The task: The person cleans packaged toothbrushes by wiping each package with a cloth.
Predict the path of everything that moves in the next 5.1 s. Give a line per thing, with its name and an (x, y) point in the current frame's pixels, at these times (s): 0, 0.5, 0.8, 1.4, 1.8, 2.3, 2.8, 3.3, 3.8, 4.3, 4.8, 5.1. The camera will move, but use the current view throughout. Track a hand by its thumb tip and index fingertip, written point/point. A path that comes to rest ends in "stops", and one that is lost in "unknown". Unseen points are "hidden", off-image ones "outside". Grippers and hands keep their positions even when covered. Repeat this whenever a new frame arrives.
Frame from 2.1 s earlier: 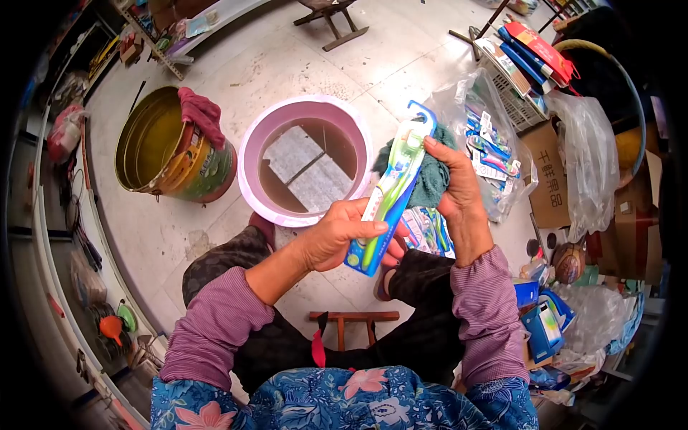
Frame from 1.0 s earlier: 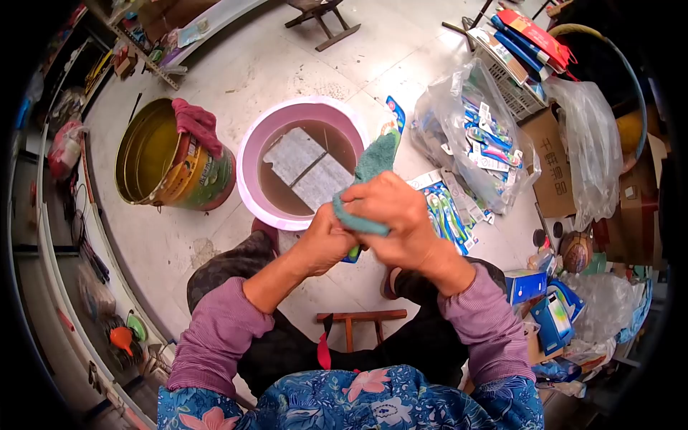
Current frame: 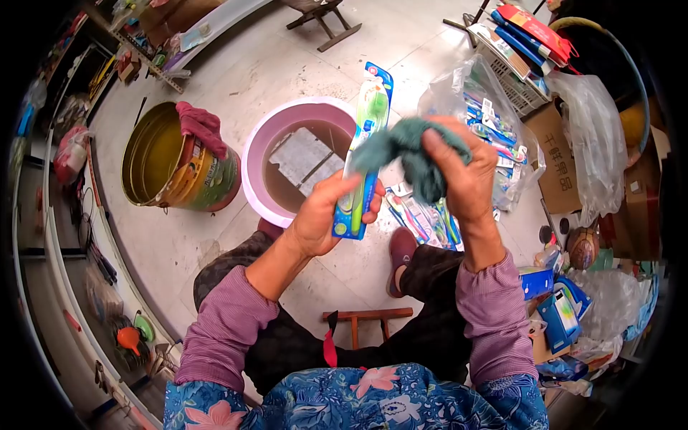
teal cleaning cloth: (415, 154) (343, 243) (354, 164) (362, 187) (399, 135) (459, 108) (422, 198) (497, 168) (461, 251) (445, 243) (443, 198) (379, 220)
green toothbrush in blue package: (363, 150) (298, 115) (320, 120) (363, 154) (368, 174) (392, 185) (378, 159) (496, 126) (493, 131) stops
green toothbrush in blue package: hidden hidden hidden hidden hidden hidden (473, 204) (473, 204) (473, 204) (462, 194) (453, 127) (339, 138)
left hand: (362, 177)/(379, 180) (277, 120)/(317, 116) (296, 135)/(340, 140) (342, 176)/(358, 184) (357, 183)/(373, 199) (371, 206)/(381, 220) (357, 183)/(365, 193) (377, 192)/(382, 196) (383, 206)/(383, 209) (387, 207)/(384, 210) (391, 186)/(387, 169) (374, 159)/(351, 121)
right hand: (418, 145)/(414, 134) (344, 245)/(337, 241) (351, 199)/(344, 178) (368, 198)/(356, 175) (393, 141)/(392, 127) (458, 100)/(462, 95) (403, 160)/(397, 163) (510, 138)/(500, 145) (462, 234)/(463, 229) (450, 228)/(452, 224) (435, 167)/(433, 168) (361, 179)/(370, 176)

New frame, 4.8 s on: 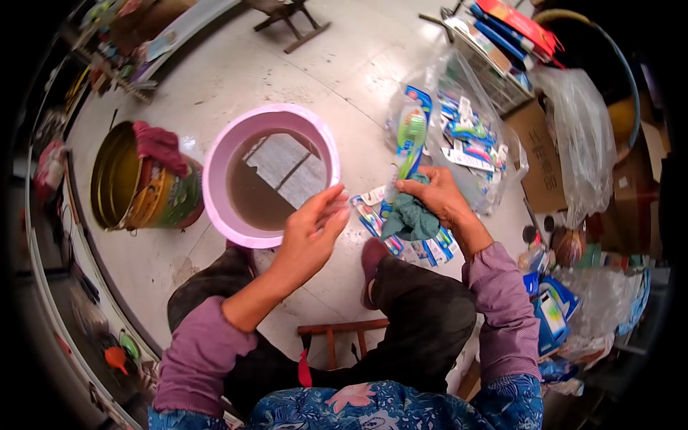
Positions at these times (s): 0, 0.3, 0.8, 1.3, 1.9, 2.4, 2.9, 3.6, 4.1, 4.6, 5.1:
teal cleaning cloth: (410, 217) (333, 251) (309, 181) (268, 213) (244, 286) (267, 227) (282, 211) (362, 164) (306, 177) (327, 149) (300, 182)
green toothbrush in blue package: (407, 150) (248, 188) (225, 272) (240, 259) (220, 196) (230, 248) (234, 277) (280, 262) (250, 242) (264, 255) (261, 257)
left hand: (344, 213)/(342, 191) (318, 188)/(293, 142) (270, 182)/(306, 179) (268, 183)/(304, 185) (231, 156)/(277, 156) (256, 182)/(298, 186) (278, 205)/(311, 210) (323, 242)/(303, 186) (266, 195)/(316, 217) (277, 212)/(320, 259) (271, 216)/(312, 259)
right hand: (400, 183)/(398, 183) (309, 207)/(322, 201) (341, 138)/(332, 111) (281, 232)/(263, 209) (269, 305)/(238, 290) (287, 239)/(263, 211) (301, 220)/(278, 198) (340, 152)/(346, 136) (303, 185)/(299, 169) (327, 168)/(322, 154) (314, 196)/(305, 183)

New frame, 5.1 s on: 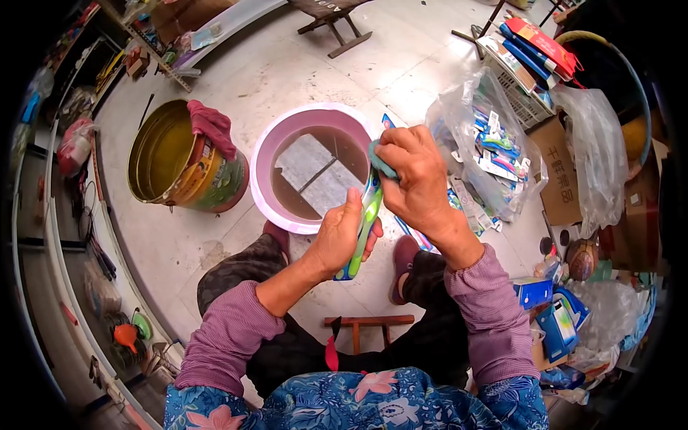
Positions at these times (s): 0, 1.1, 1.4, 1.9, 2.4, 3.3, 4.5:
teal cleaning cloth: (381, 159) (399, 166) (359, 187) (399, 225) (462, 201) (445, 251) (464, 250)
green toothbrush in blue package: (369, 202) (336, 155) (334, 158) (335, 144) (461, 152) (502, 163) (502, 163)
pair of packaged purple toothbrushes: hidden hidden hidden hidden hidden (443, 234) (459, 217)
left hand: (352, 185)/(378, 230) (323, 143)/(359, 152) (321, 148)/(352, 144) (325, 140)/(349, 137) (359, 165)/(373, 164) (389, 191)/(391, 196) (403, 206)/(405, 208)
right hand: (390, 172)/(386, 159) (407, 136)/(404, 128) (351, 194)/(348, 184) (371, 201)/(376, 200) (460, 157)/(454, 164) (445, 249)/(450, 238) (460, 229)/(464, 227)

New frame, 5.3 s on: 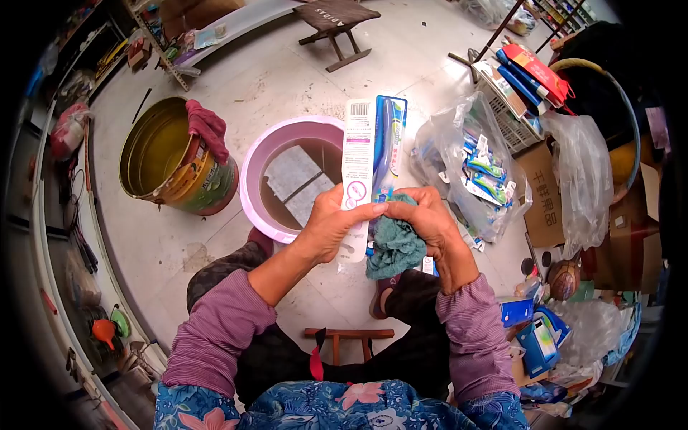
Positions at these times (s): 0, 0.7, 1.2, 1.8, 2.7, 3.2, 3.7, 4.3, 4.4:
teal cleaning cloth: (394, 241) (388, 253) (378, 187) (392, 165) (394, 183) (429, 176) (413, 202) (399, 217) (405, 210)
pair of packaged purple toothbrushes: (372, 177) (363, 192) (365, 217) (372, 225) (374, 207) (376, 193) (385, 201) (385, 204) (389, 210)
left hand: (380, 207)/(378, 190) (375, 216)/(378, 207) (373, 237)/(381, 238) (378, 249)/(387, 247) (373, 228)/(382, 232) (384, 221)/(382, 223) (380, 216)/(388, 225) (379, 236)/(365, 194) (393, 236)/(381, 209)
right hand: (386, 208)/(382, 210) (374, 220)/(367, 220) (363, 205)/(366, 198) (392, 171)/(394, 159) (397, 182)/(398, 172) (432, 148)/(426, 152) (407, 177)/(403, 168) (387, 180)/(388, 183) (397, 175)/(394, 175)

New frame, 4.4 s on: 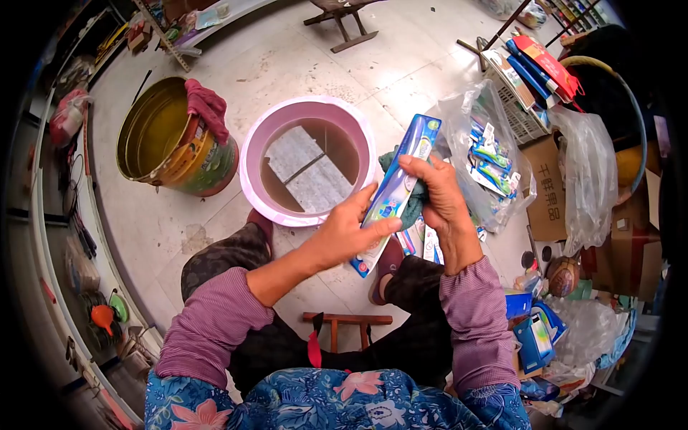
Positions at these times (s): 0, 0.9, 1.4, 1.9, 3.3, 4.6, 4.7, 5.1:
teal cleaning cloth: (411, 196) (372, 194) (389, 182) (394, 228) (405, 201) (456, 165) (475, 160) (407, 208)
pair of packaged purple toothbrushes: (394, 195) (368, 188) (376, 208) (364, 239) (355, 178) (393, 196) (396, 200) (371, 179)
left hand: (398, 223)/(385, 193) (381, 225)/(383, 217) (382, 249)/(383, 234) (331, 243)/(342, 235) (379, 205)/(373, 189) (381, 242)/(376, 223) (374, 241)/(369, 223) (368, 221)/(360, 199)
right hand: (404, 158)/(400, 158) (374, 202)/(369, 187) (392, 187)/(386, 171) (384, 260)/(388, 221) (407, 160)/(398, 173) (469, 139)/(466, 143) (508, 135)/(501, 137) (399, 172)/(409, 180)

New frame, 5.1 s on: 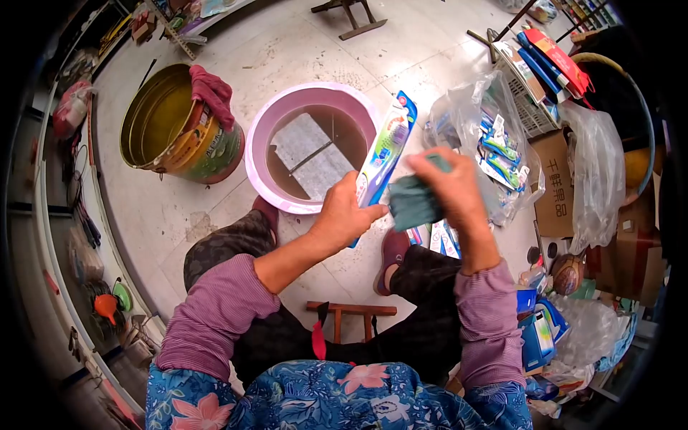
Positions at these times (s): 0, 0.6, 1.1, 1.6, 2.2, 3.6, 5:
teal cleaning cloth: (417, 197) (426, 196) (423, 192) (433, 190) (415, 201) (428, 126) (463, 123)
pair of packaged purple toothbrushes: (380, 167) (399, 173) (378, 168) (381, 165) (376, 178) (401, 198) (399, 192)
left hand: (377, 210)/(369, 186) (402, 211)/(399, 193) (395, 211)/(392, 187) (375, 171)/(391, 176) (390, 218)/(393, 194) (399, 254)/(404, 237) (393, 249)/(396, 231)
right hand: (410, 159)/(419, 168) (415, 169)/(409, 159) (413, 170)/(404, 154) (419, 170)/(416, 166) (402, 170)/(402, 171) (428, 129)/(430, 113) (466, 113)/(469, 111)

